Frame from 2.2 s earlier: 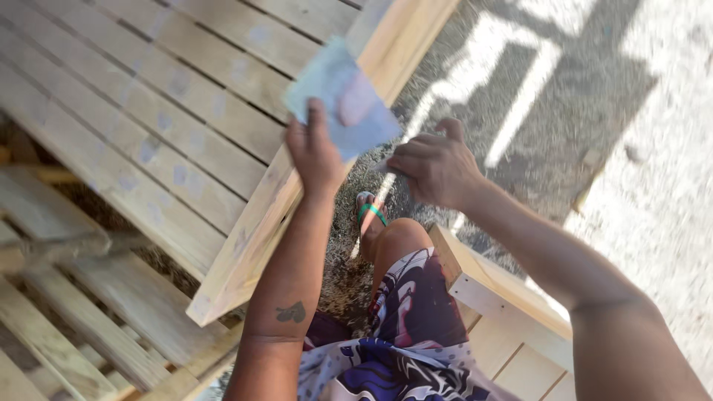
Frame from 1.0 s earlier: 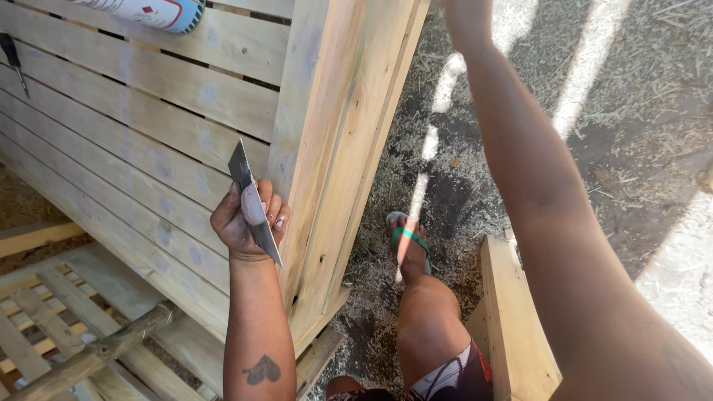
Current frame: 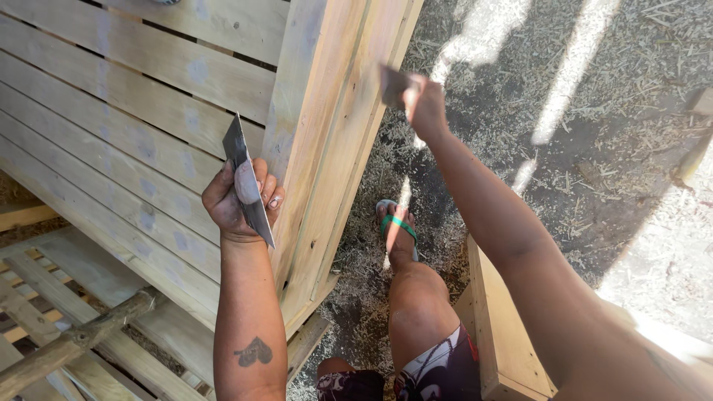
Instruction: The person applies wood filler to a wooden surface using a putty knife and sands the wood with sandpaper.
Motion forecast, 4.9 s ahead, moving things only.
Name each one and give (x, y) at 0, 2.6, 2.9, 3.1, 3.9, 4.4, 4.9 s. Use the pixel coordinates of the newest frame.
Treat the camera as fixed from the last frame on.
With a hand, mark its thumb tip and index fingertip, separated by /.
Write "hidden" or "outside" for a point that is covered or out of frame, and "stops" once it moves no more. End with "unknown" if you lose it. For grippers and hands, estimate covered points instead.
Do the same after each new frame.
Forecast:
metal scraper plate with pink filler: (247, 182) (242, 185) (245, 164) (279, 217) outside outside outside
plain metal putty blade: (396, 87) hidden (376, 116) (421, 169) outside outside outside
left hand: (222, 163)/(244, 165) (223, 166)/(243, 166) (225, 162)/(248, 153) (240, 235)/(243, 202) outside outside outside

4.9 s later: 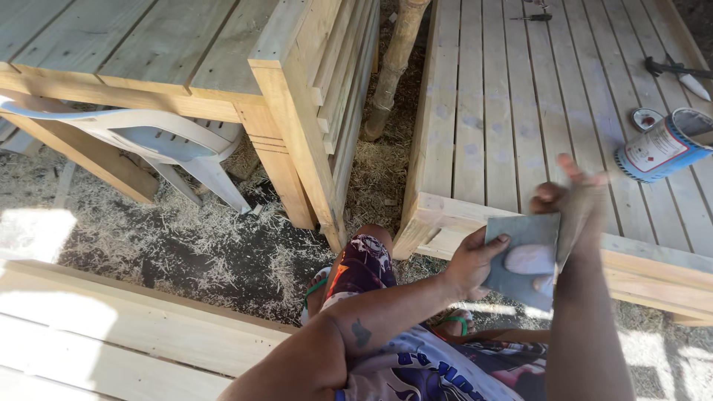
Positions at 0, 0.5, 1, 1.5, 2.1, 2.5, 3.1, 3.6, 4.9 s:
metal scraper plate with pink filler: (521, 258) (463, 190) (447, 187) (514, 213) (498, 188) (473, 192) stops
plain metal putty blade: (575, 223) (478, 297) (491, 282) (580, 252) (585, 291) (607, 300) (578, 280) (615, 285) hidden
left hand: (499, 234)/(510, 226) (448, 177)/(459, 176) (438, 176)/(449, 172) (508, 198)/(515, 198) (496, 171)/(507, 173) (471, 177)/(483, 184) stops
right hand: (600, 190)/(555, 178) (499, 277)/(488, 273) (510, 277)/(505, 267) (569, 266)/(560, 251) (607, 302)/(600, 284) (614, 309)/(621, 304) (570, 288)/(586, 281) (609, 295)/(622, 287) (600, 305)/(607, 298)

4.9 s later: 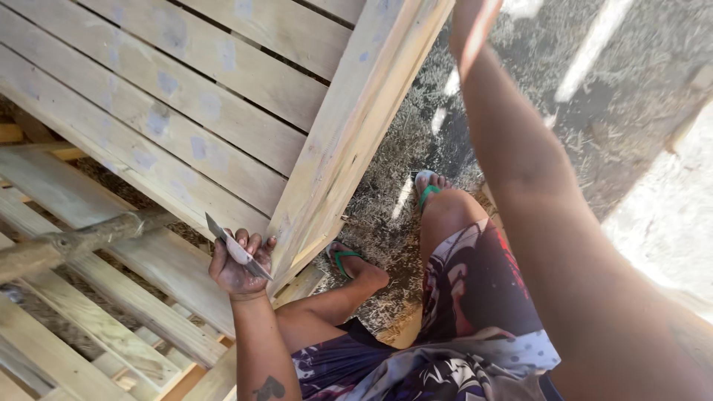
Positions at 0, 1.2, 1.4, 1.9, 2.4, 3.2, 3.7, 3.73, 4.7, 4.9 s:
metal scraper plate with pink filler: (236, 247) (240, 349) (250, 363) outside (224, 273) (226, 247) (228, 253) (226, 253) (258, 270) (263, 299)
plain metal putty blade: hidden (319, 372) outside outside (373, 233) (370, 192) (361, 157) (358, 156) (354, 208) (322, 337)
left hand: (216, 240)/(227, 229) (235, 372)/(216, 360) (228, 389)/(230, 362) outside (190, 304)/(202, 260) (202, 269)/(210, 241) (201, 274)/(208, 247) (201, 274)/(209, 246) (233, 304)/(223, 273) (245, 326)/(239, 303)
right hand: (464, 2)/outside (341, 370)/(305, 375) outside outside (388, 226)/(382, 221) (379, 195)/(376, 181) (358, 167)/(364, 140) (356, 168)/(362, 141) (369, 220)/(360, 197) (350, 344)/(314, 342)

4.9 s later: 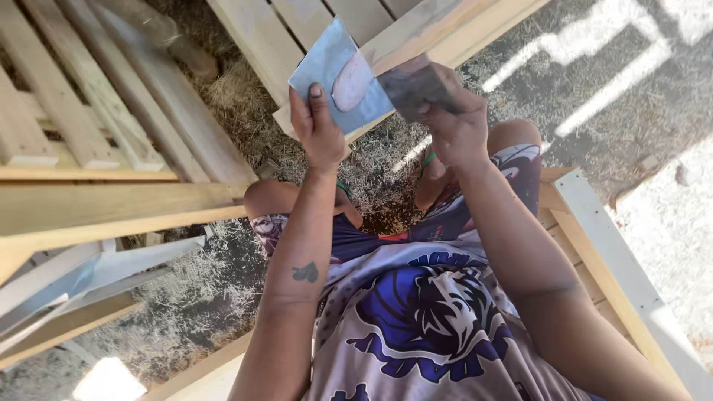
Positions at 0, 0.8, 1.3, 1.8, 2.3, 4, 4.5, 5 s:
metal scraper plate with pink filler: (340, 80) (317, 99) (313, 91) (292, 78) (290, 85) (305, 113) (398, 146) (287, 123)
plain metal putty blade: (416, 89) (378, 149) (359, 153) (415, 114) (401, 88) (380, 134) (436, 102) (402, 149)
left hand: (312, 93)/(313, 76) (285, 103)/(289, 77) (279, 99)/(297, 84) (262, 78)/(280, 61) (265, 81)/(280, 67) (277, 130)/(281, 111) (361, 138)/(372, 111) (265, 158)/(264, 137)
right hand: (423, 119)/(415, 81) (399, 146)/(370, 146) (382, 151)/(357, 148) (422, 116)/(424, 109) (395, 98)/(411, 77) (393, 146)/(375, 130) (383, 90)/(369, 82) (406, 156)/(412, 152)

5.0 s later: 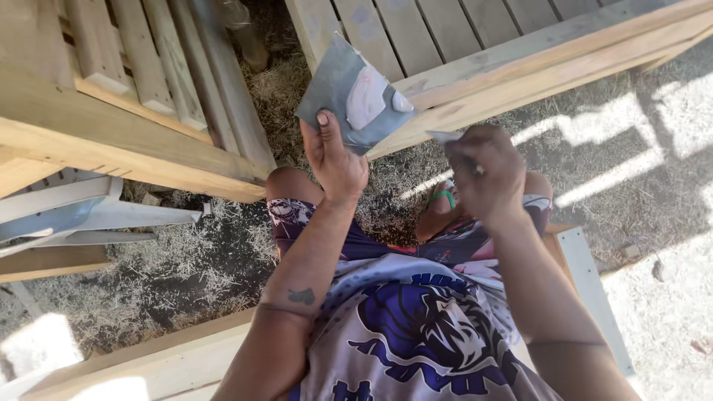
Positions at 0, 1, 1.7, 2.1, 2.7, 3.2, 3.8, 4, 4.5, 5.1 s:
metal scraper plate with pink filler: (353, 96) (339, 63) (350, 68) (350, 66) (372, 72) (394, 176) (362, 171) (362, 165) (371, 160) (327, 146)
plain metal putty blade: (449, 139) (495, 105) (477, 107) (444, 116) (540, 84) (414, 163) (393, 150) (413, 209) (403, 218) (397, 172)
left hand: (326, 121)/(328, 103) (320, 66)/(334, 52) (332, 64)/(342, 55) (332, 62)/(343, 54) (363, 100)/(360, 75) (371, 169)/(376, 149) (336, 170)/(344, 152) (332, 167)/(341, 148) (338, 162)/(341, 137) (298, 161)/(302, 144)
right hand: (450, 147)/(458, 142) (480, 116)/(486, 120) (471, 104)/(480, 108) (442, 120)/(449, 122) (562, 61)/(553, 56) (405, 123)/(420, 89) (388, 113)/(369, 99) (405, 137)/(388, 130) (405, 136)/(385, 132) (397, 188)/(390, 170)

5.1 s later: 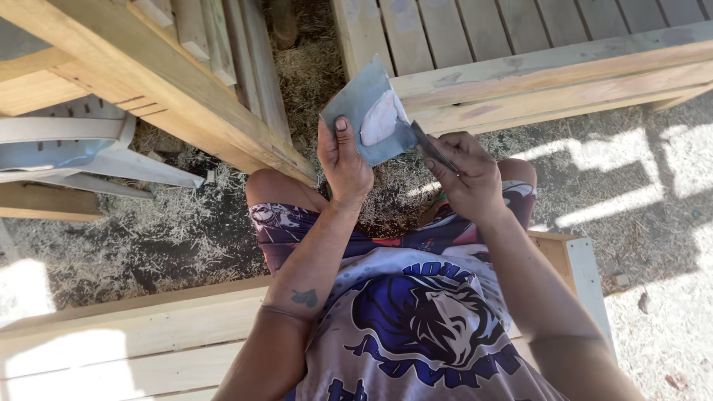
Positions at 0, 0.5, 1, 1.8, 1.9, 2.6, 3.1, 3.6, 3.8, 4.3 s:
metal scraper plate with pink filler: (369, 113) (365, 89) (388, 117) (325, 106) (336, 109) (358, 161) (409, 167) (379, 137) (417, 158) (342, 134)
plain metal putty blade: (433, 149) (382, 164) (399, 136) (378, 215) (371, 215) (474, 107) (455, 94) (436, 165) (469, 100) (476, 145)
left hand: (338, 122)/(344, 107) (332, 128)/(340, 94) (361, 165)/(367, 114) (336, 94)/(349, 95) (340, 93)/(357, 98) (337, 143)/(352, 153) (382, 145)/(386, 124) (360, 133)/(360, 113) (387, 138)/(384, 114) (307, 134)/(311, 110)
right hand: (431, 165)/(427, 146) (402, 186)/(384, 164) (385, 160)/(386, 146) (380, 245)/(373, 247) (376, 243)/(368, 245) (503, 96)/(497, 20) (489, 28)/outside (437, 111)/(438, 83) (480, 52)/(436, 44) (488, 135)/(482, 121)

